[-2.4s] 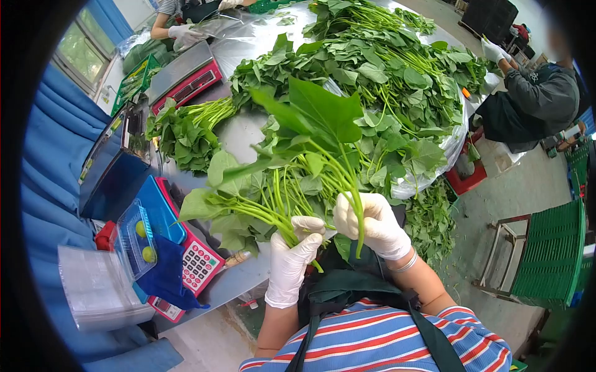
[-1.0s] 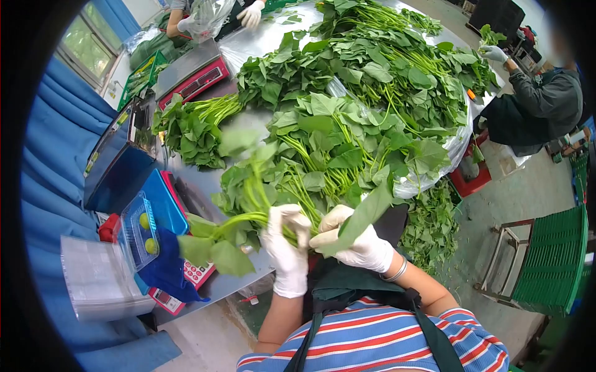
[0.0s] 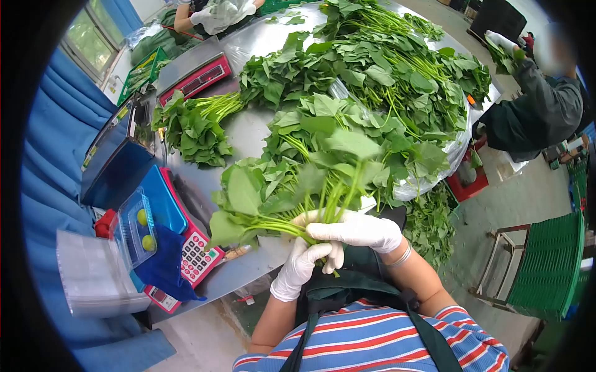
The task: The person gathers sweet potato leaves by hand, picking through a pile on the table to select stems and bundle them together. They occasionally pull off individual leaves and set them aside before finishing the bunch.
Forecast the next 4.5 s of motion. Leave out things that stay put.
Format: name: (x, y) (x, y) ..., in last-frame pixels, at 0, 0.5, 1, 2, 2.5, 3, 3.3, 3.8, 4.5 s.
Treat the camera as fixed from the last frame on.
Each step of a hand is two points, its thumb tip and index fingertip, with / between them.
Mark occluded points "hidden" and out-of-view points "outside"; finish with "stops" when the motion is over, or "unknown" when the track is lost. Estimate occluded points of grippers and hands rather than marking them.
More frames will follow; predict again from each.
bunch of sweet potato stems: (284, 212) (288, 205) (266, 200) (329, 190) (345, 213) (346, 195) (359, 203) (353, 165) (217, 184)
left hand: (327, 246)/(337, 246) (326, 244)/(336, 237) (301, 217)/(309, 212) (338, 238)/(357, 225) (337, 250)/(331, 227) (347, 260)/(371, 255) (357, 270)/(363, 276) (374, 222)/(371, 231) (225, 206)/(240, 218)
right hand: (307, 230)/(297, 232) (319, 210)/(304, 225) (327, 211)/(316, 199) (357, 236)/(341, 239) (366, 262)/(354, 241) (358, 264)/(346, 227) (391, 230)/(386, 172) (404, 175)/(397, 169) (332, 189)/(332, 188)

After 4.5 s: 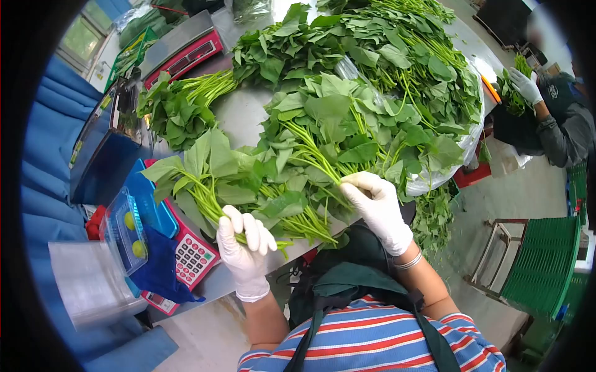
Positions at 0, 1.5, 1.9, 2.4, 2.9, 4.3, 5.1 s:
bunch of sweet potato stems: (207, 191) (266, 194) (195, 234) (190, 225) (187, 220) (264, 190) (226, 184)
left hand: (218, 217)/(237, 230) (305, 230)/(319, 212) (219, 244)/(240, 240) (198, 245)/(217, 238) (199, 240)/(220, 237) (316, 225)/(319, 211) (286, 209)/(286, 200)
right hand: (344, 191)/(343, 188) (320, 229)/(335, 217) (337, 253)/(344, 248) (340, 180)/(340, 174) (305, 155)/(318, 142) (312, 219)/(316, 204) (384, 195)/(372, 167)

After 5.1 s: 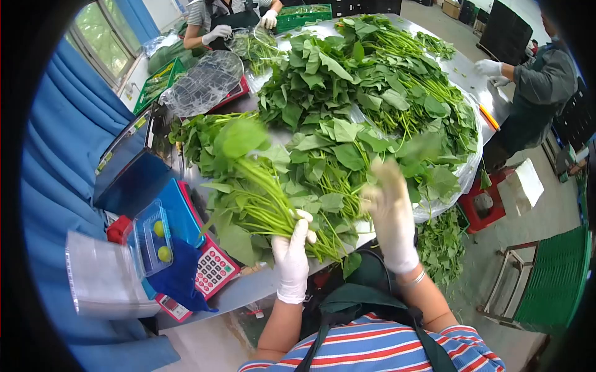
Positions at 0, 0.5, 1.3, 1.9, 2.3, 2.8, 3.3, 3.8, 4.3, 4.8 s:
bunch of sweet potato stems: (256, 200) (272, 213) (262, 220) (276, 210) (268, 215) (272, 201) (299, 201) (247, 189) (233, 202) (264, 195)
leafy sweet potato sprig: hidden hidden hidden (356, 133) (342, 145) hidden hidden hidden hidden hidden
leafy sweet potato sprig: hidden hidden hidden hidden hidden hidden hidden hidden (351, 148) (286, 165)
left hand: (301, 223)/(302, 215) (315, 230)/(319, 224) (291, 235)/(295, 226) (307, 225)/(312, 221) (306, 222)/(314, 221) (311, 224)/(315, 211) (309, 223)/(320, 222) (260, 213)/(269, 206) (252, 217)/(260, 210) (316, 214)/(298, 216)
right hand: (374, 207)/(366, 188) (347, 215)/(346, 203) (380, 175)/(386, 177) (401, 162)/(396, 161) (360, 194)/(361, 184) (331, 240)/(329, 224) (342, 268)/(357, 251) (388, 197)/(397, 204) (382, 186)/(385, 182) (339, 228)/(342, 212)

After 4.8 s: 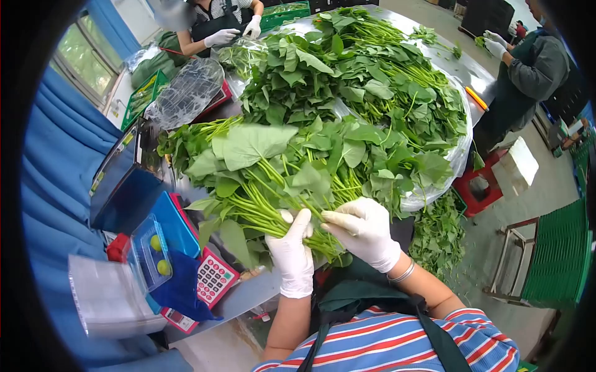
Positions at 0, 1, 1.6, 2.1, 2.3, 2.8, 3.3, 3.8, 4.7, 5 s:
bunch of sweet potato stems: (251, 200) (205, 201) (229, 214) (238, 214) (266, 199) (210, 211) (201, 215) (255, 196) (256, 195) (275, 192)
leafy sweet potato sprig: hidden (325, 158) (270, 165) (318, 145) hidden hidden hidden hidden hidden hidden
leafy sweet potato sprig: hidden hidden hidden hidden hidden hidden (329, 169) (373, 123) hidden hidden
left hand: (306, 214)/(288, 217) (247, 211)/(238, 222) (298, 227)/(277, 235) (275, 221)/(287, 218) (286, 220)/(295, 205) (229, 235)/(236, 212) (210, 240)/(219, 216) (258, 230)/(268, 206) (311, 217)/(294, 197) (322, 219)/(304, 200)
right hand: (329, 226)/(330, 209) (347, 216)/(340, 219) (319, 238)/(318, 215) (342, 225)/(334, 229) (326, 236)/(326, 230) (353, 197)/(360, 181) (372, 182)/(372, 169) (411, 164)/(411, 155) (343, 233)/(337, 216) (336, 232)/(331, 215)

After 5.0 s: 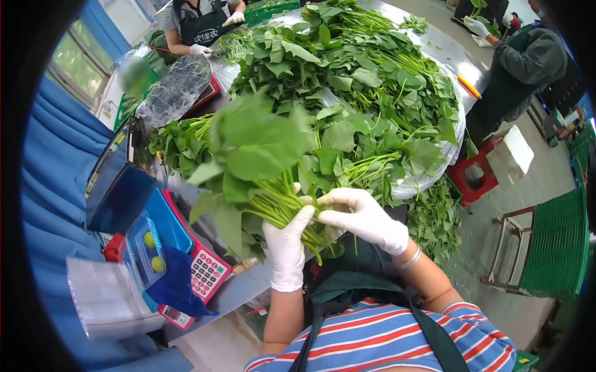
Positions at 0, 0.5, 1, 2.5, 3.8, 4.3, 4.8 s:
bunch of sweet potato stems: (261, 181) (272, 183) (239, 181) (274, 154) (204, 199) (249, 181) (262, 176)
single sweet potato leaf: hidden (402, 138) (429, 167) (414, 208) stops
left hand: (308, 207)/(291, 188) (328, 215)/(306, 196) (289, 194)/(270, 184) (322, 208)/(310, 194) (259, 193)/(248, 191) (304, 204)/(288, 193) (310, 207)/(297, 199)
right hand: (324, 220)/(318, 202) (323, 197)/(327, 189) (328, 219)/(329, 210) (352, 168)/(334, 159) (377, 170)/(371, 170) (324, 216)/(321, 202) (326, 213)/(322, 204)

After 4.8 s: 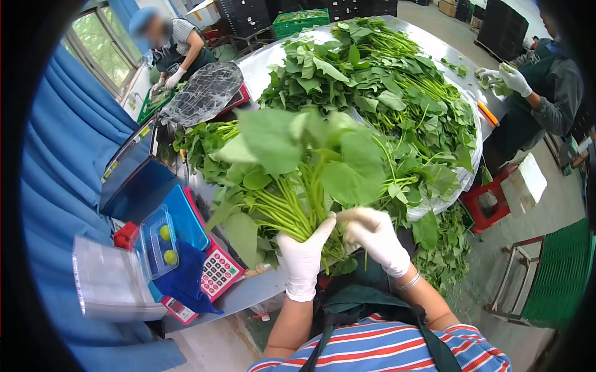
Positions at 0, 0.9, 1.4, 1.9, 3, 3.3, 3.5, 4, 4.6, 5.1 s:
bunch of sweet potato stems: (289, 186) (328, 191) (317, 192) (290, 197) (211, 221) (217, 218) (235, 209) (291, 205) (279, 204) (287, 199)
leafy sweet potato sprig: hidden hidden hidden hidden hidden (380, 142) (410, 147) (349, 159) hidden hidden
left hand: (331, 219)/(320, 211) (358, 231)/(347, 220) (352, 227)/(342, 217) (321, 220)/(314, 211) (230, 238)/(238, 235) (241, 235)/(245, 231) (274, 232)/(265, 220) (345, 238)/(327, 227) (301, 239)/(294, 232) (300, 243)/(298, 233)
right hand: (345, 227)/(342, 218) (368, 225)/(372, 213) (372, 227)/(370, 215) (353, 251)/(354, 241) (389, 194)/(389, 177) (403, 174)/(398, 170) (403, 163)/(390, 162) (354, 203)/(336, 197) (437, 298)/(422, 301) (436, 283)/(421, 302)

